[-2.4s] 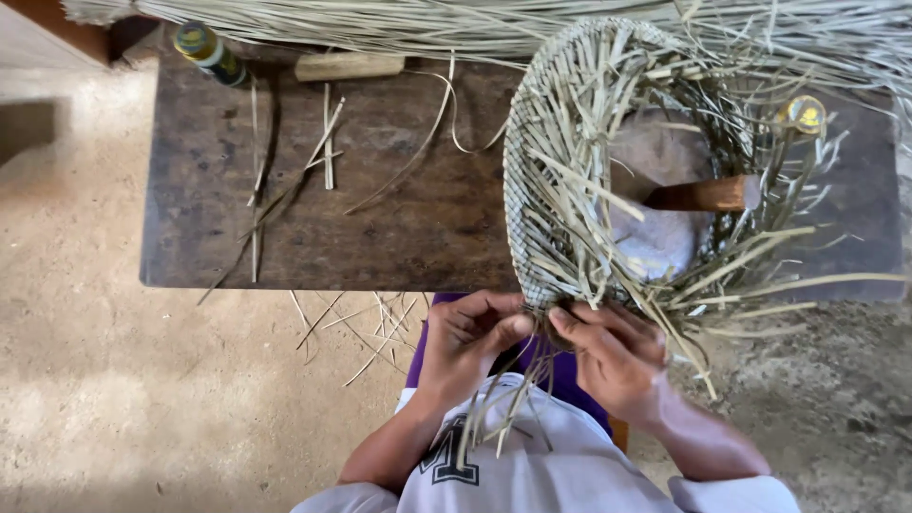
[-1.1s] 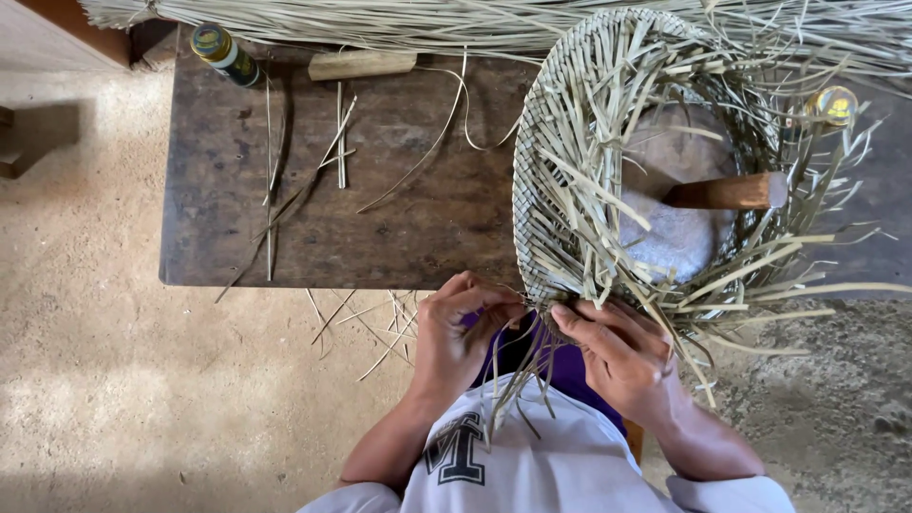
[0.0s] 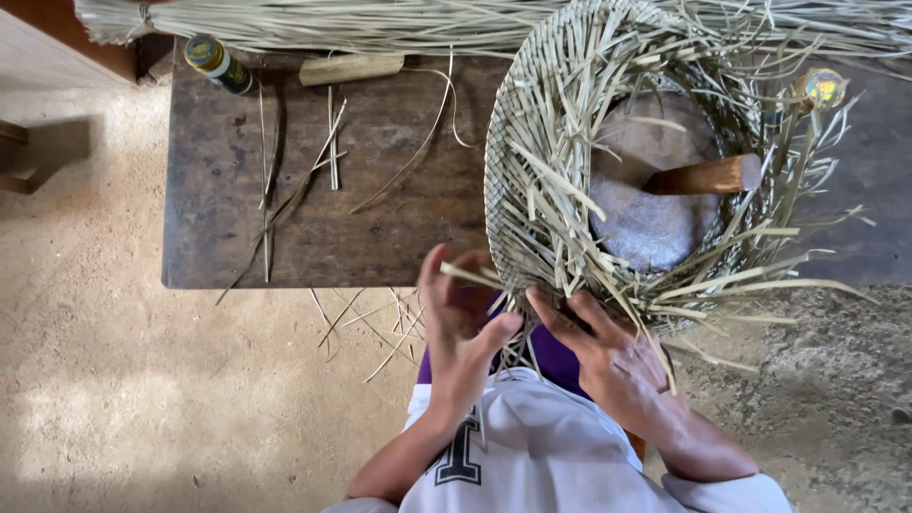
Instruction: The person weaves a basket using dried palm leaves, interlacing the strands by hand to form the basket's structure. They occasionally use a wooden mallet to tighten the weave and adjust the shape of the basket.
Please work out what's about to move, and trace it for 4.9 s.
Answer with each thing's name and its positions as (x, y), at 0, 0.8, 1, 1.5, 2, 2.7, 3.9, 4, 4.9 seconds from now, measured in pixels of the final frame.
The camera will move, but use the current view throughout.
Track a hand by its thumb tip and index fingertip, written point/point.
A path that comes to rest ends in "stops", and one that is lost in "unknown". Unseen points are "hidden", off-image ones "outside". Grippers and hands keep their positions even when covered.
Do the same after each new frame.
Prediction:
woven palm leaf basket: (627, 160) (631, 175) (626, 169) (608, 161) (611, 155) (612, 160) (613, 160) (607, 161) (621, 164)
left hand: (513, 316)/(444, 249) (521, 298)/(501, 262) (510, 304)/(507, 283) (514, 303)/(505, 271) (518, 298)/(511, 273) (527, 302)/(520, 285) (517, 308)/(512, 290) (507, 311)/(511, 287) (308, 506)/(309, 512)
right hand: (602, 343)/(534, 303) outside (600, 349)/(566, 331) (590, 319)/(553, 303) (590, 318)/(554, 304) (585, 311)/(553, 311) (569, 316)/(539, 313) (553, 312)/(525, 308) (551, 319)/(546, 301)

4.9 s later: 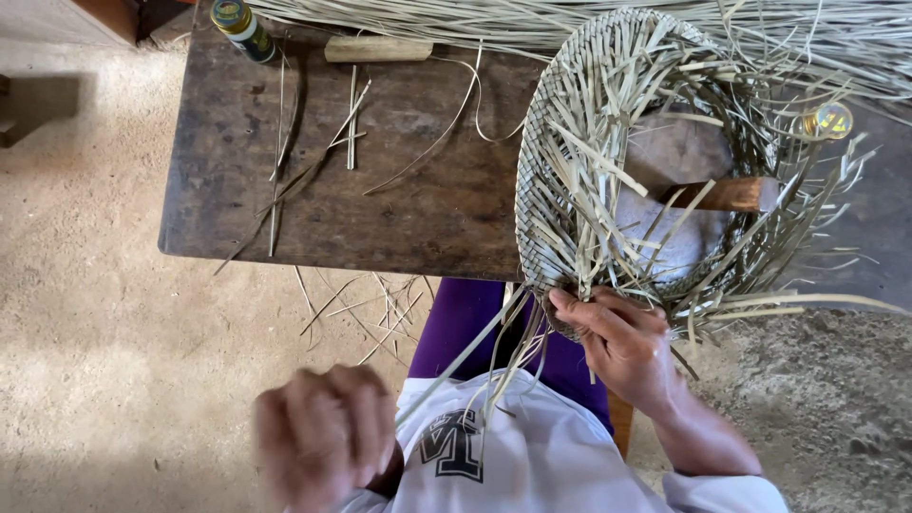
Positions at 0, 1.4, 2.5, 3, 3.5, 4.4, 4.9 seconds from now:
woven palm leaf basket: (650, 171) (655, 171) (646, 179) (642, 204) (626, 179) (622, 171) (613, 172)
left hand: (343, 473)/(343, 480) (537, 296)/(511, 233) (535, 299)/(516, 247) (528, 303)/(501, 246) (516, 297)/(526, 281) (527, 297)/(522, 298) (516, 297)/(522, 275)
right hand: (565, 317)/(564, 298) (586, 324)/(556, 303) (621, 356)/(560, 307) (764, 462)/(750, 429) (590, 340)/(558, 324) (580, 317)/(551, 315) (576, 314)/(535, 310)

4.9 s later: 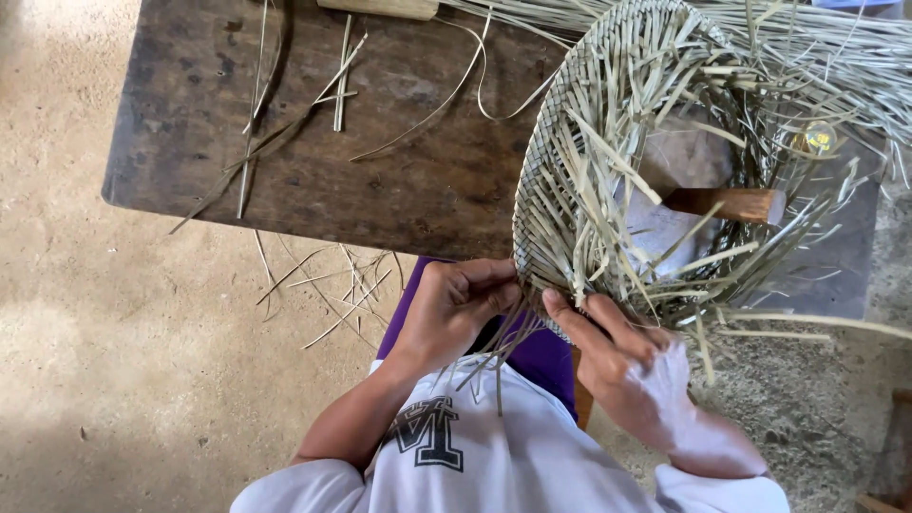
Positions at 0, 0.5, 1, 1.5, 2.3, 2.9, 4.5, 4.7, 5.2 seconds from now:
woven palm leaf basket: (644, 168) (654, 172) (656, 179) (659, 178) (663, 171) (669, 173) (649, 179) stops
left hand: (526, 288)/(533, 265) (532, 293)/(540, 277) (508, 317)/(517, 312) (488, 357)/(476, 364) (523, 265)/(508, 228) (542, 301)/(545, 248) (508, 286)/(487, 245) (506, 290)/(470, 244) (526, 288)/(467, 236)
right hand: (587, 311)/(545, 303) (579, 312)/(557, 311) (555, 309)/(545, 299) (558, 316)/(552, 297) (559, 307)/(544, 307) (566, 319)/(557, 298) (655, 374)/(636, 354) (652, 370)/(628, 344) (664, 376)/(643, 358)

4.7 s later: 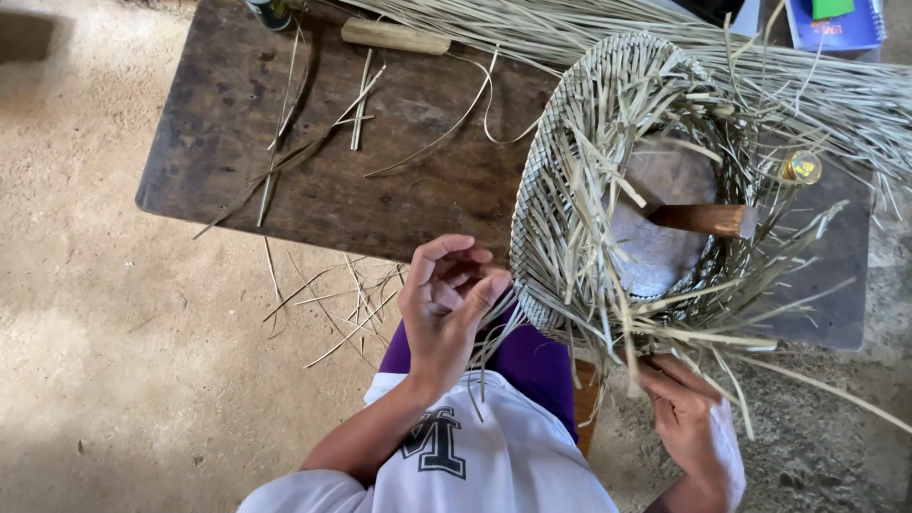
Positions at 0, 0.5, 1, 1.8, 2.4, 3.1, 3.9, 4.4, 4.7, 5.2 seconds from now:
left hand: (506, 285)/(473, 243) (524, 284)/(471, 236) (512, 283)/(513, 252) (531, 289)/(514, 247) (533, 298)/(528, 274) (509, 289)/(516, 266) (499, 296)/(519, 283) (381, 397)/(389, 419) (509, 292)/(498, 256) (516, 273)/(479, 222)
right hand: (651, 380)/(626, 353) (662, 387)/(641, 369) (584, 367)/(576, 350) (585, 324)/(553, 312) (571, 312)/(550, 308) (593, 317)/(541, 299) (553, 310)/(542, 304) (556, 313)/(549, 299) (551, 319)/(548, 300) (559, 317)/(546, 302)

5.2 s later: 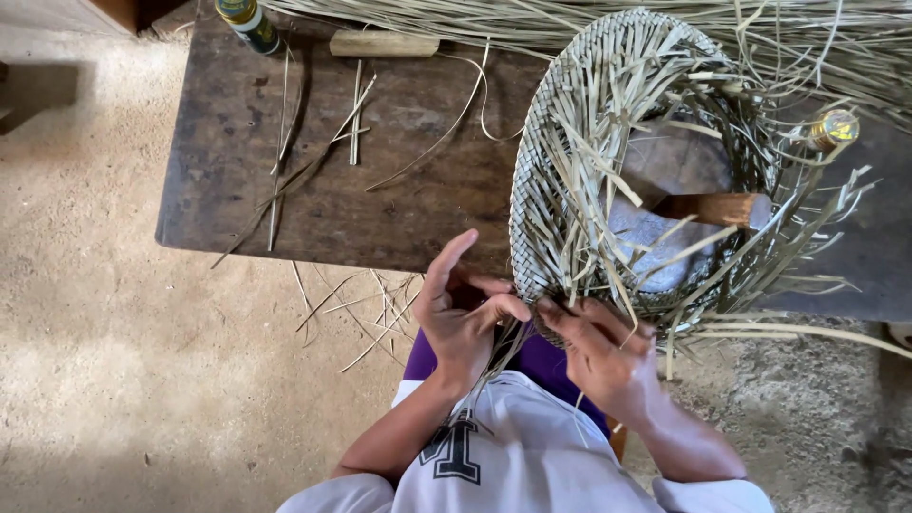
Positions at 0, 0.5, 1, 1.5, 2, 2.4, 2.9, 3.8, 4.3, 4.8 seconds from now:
woven palm leaf basket: (644, 174) (654, 168) (651, 179) (647, 176) (646, 186) (646, 184) (647, 201) (638, 183) (631, 183) (628, 177)
left hand: (514, 286)/(470, 237) (516, 299)/(483, 223) (524, 303)/(517, 251) (530, 305)/(486, 213) (496, 305)/(486, 229) (534, 317)/(484, 262) (531, 317)/(518, 273) (533, 309)/(529, 280) (527, 310)/(526, 286) (518, 309)/(521, 285)
right hand: (569, 321)/(552, 309) (566, 321)/(569, 304) (589, 335)/(553, 300) (600, 339)/(546, 303) (689, 378)/(632, 342) (678, 378)/(639, 356) unknown

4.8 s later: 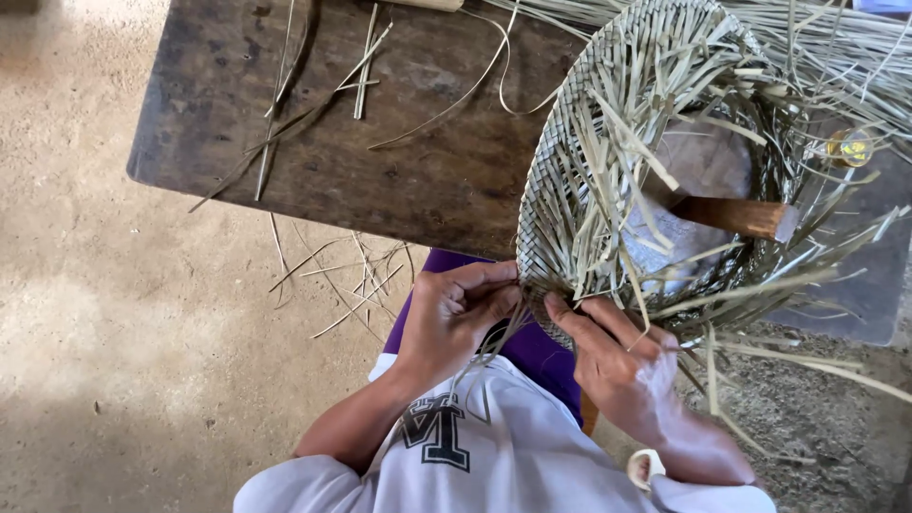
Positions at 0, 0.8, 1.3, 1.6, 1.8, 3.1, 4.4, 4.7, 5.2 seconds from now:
left hand: (526, 293)/(530, 268) (511, 310)/(526, 304) (474, 293)/(492, 298) (507, 326)/(514, 326) (481, 335)/(470, 338) (508, 279)/(508, 287) (533, 302)/(495, 239) (529, 293)/(486, 229) (515, 289)/(464, 224)
right hand: (591, 320)/(549, 311) (553, 311)/(553, 301) (551, 312)/(545, 303) (556, 313)/(548, 304) (553, 318)/(544, 307) (553, 313)/(542, 304) (562, 327)/(539, 297) (562, 331)/(553, 307) (635, 362)/(599, 337)

